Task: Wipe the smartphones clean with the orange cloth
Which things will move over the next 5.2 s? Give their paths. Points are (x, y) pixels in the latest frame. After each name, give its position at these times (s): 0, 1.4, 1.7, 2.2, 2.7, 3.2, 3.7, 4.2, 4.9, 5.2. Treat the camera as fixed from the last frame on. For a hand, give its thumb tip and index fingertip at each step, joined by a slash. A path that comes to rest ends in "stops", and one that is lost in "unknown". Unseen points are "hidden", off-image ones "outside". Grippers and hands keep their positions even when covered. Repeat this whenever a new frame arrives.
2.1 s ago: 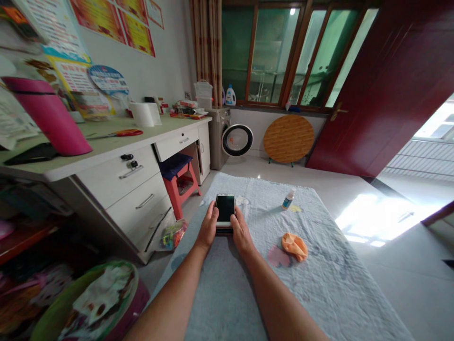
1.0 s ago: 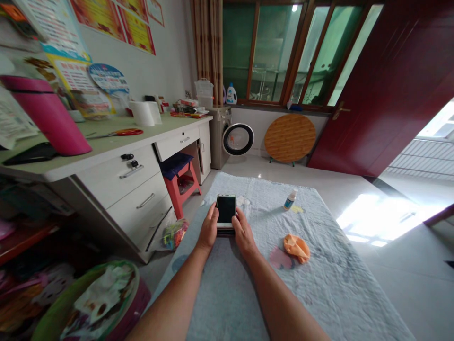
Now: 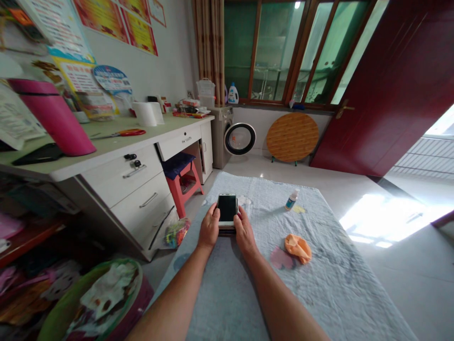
white smartphone with black screen: (227, 209) (227, 210) (228, 207) (233, 200) (259, 221) (264, 228) (266, 231) (268, 233) (270, 235) (274, 242)
orange cloth: (298, 248) (298, 248) (298, 248) (298, 248) (298, 248) (298, 248) (298, 248) (298, 248) (294, 241) (282, 231)
left hand: (217, 207)/(217, 202) (219, 209)/(220, 204) (219, 210)/(221, 203) (229, 213)/(223, 194) (265, 243)/(250, 211) (271, 253)/(259, 218) (272, 251)/(263, 225) (272, 251)/(264, 229) (273, 255)/(267, 233) (277, 265)/(270, 235)
right hand: (236, 216)/(237, 206) (225, 223)/(235, 206) (227, 221)/(238, 204) (236, 217)/(242, 199) (269, 232)/(266, 220) (272, 241)/(270, 226) (273, 243)/(270, 229) (278, 240)/(275, 231) (296, 241)/(289, 238) (288, 237)/(281, 228)

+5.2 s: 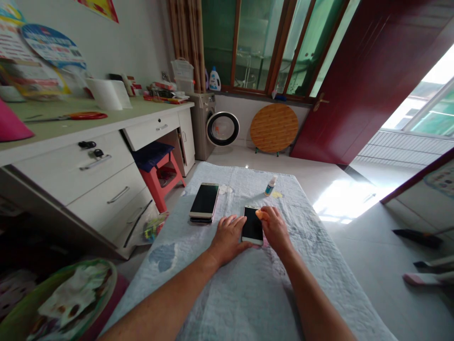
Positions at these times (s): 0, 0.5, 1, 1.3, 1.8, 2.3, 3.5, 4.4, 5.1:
orange cloth: (260, 215) (252, 225) (255, 227) (256, 213) (244, 210) (256, 208) (259, 234) (249, 229) (256, 235)
right hand: (266, 220)/(259, 212) (257, 230)/(251, 232) (260, 230)/(252, 229) (259, 214)/(253, 213) (243, 207)/(240, 210) (258, 208)/(253, 209) (264, 236)/(254, 237) (251, 231)/(248, 238) (248, 241)/(245, 246)

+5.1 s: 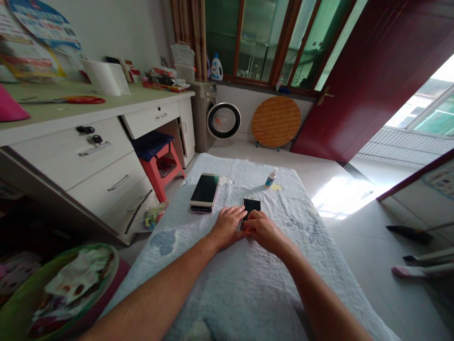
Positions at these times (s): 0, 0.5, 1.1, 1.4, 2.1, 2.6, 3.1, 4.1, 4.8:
orange cloth: (255, 225) (260, 229) (258, 200) hidden hidden hidden (263, 219) (259, 208) (261, 217)
right hand: (247, 230)/(244, 234) (266, 231)/(258, 235) (258, 199)/(255, 202) (244, 198)/(243, 202) (246, 194)/(243, 195) (263, 199)/(261, 203) (265, 219)/(262, 226) (262, 208)/(257, 206) (262, 217)/(259, 218)

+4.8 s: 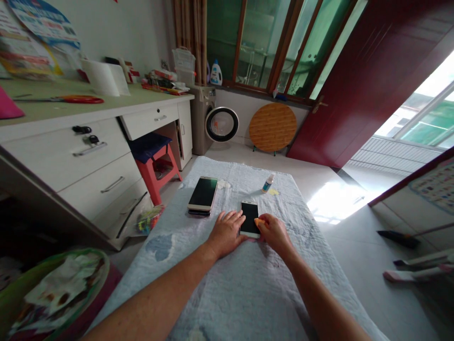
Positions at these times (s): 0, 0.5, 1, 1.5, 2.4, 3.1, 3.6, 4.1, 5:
orange cloth: (258, 222) (257, 222) (255, 199) (240, 199) (257, 214) (254, 232) (250, 201) hidden hidden
right hand: (260, 222)/(257, 222) (260, 222)/(257, 221) (255, 199)/(254, 199) (240, 199)/(239, 198) (259, 215)/(257, 213) (256, 232)/(251, 235) (251, 202)/(248, 202) (241, 201)/(239, 202) (239, 202)/(238, 205)

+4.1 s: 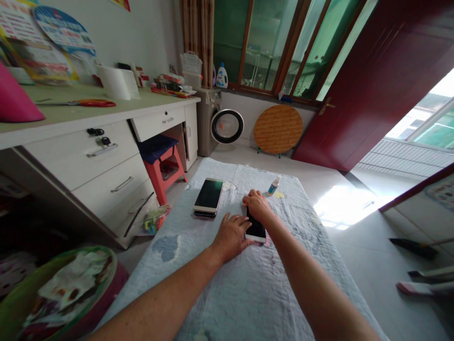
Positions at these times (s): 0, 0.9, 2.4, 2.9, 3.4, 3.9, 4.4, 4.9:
orange cloth: hidden hidden (255, 202) (258, 203) (260, 226) hidden hidden hidden
left hand: (255, 241)/(254, 225) (255, 240)/(252, 226) (257, 240)/(254, 225) (260, 239)/(255, 225) (251, 230)/(255, 225) stops
right hand: (247, 203)/(244, 205) (245, 204)/(243, 207) (258, 202)/(254, 201) (260, 203)/(257, 203) (266, 228)/(261, 230) (250, 239)/(246, 238) (253, 242)/(251, 242) (257, 238)/(254, 241)

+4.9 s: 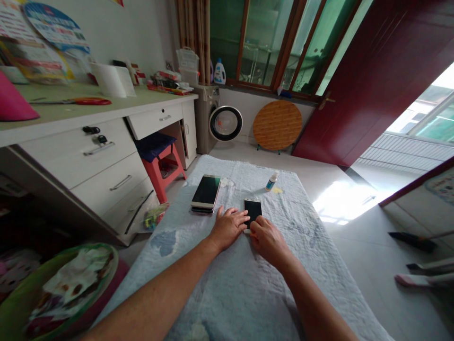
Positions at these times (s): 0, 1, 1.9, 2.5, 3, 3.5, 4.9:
orange cloth: hidden hidden (255, 225) (255, 215) (255, 209) (249, 209) (267, 222)
left hand: (247, 224)/(251, 219) (246, 225)/(252, 219) (251, 235)/(252, 219) (252, 234)/(249, 217) (252, 235)/(250, 218) (252, 236)/(251, 218) (260, 236)/(252, 218)
right hand: (254, 233)/(251, 235) (261, 234)/(258, 236) (257, 226)/(252, 229) (251, 231)/(248, 236) (257, 210)/(252, 211) (252, 210)/(247, 212) (266, 221)/(264, 218)

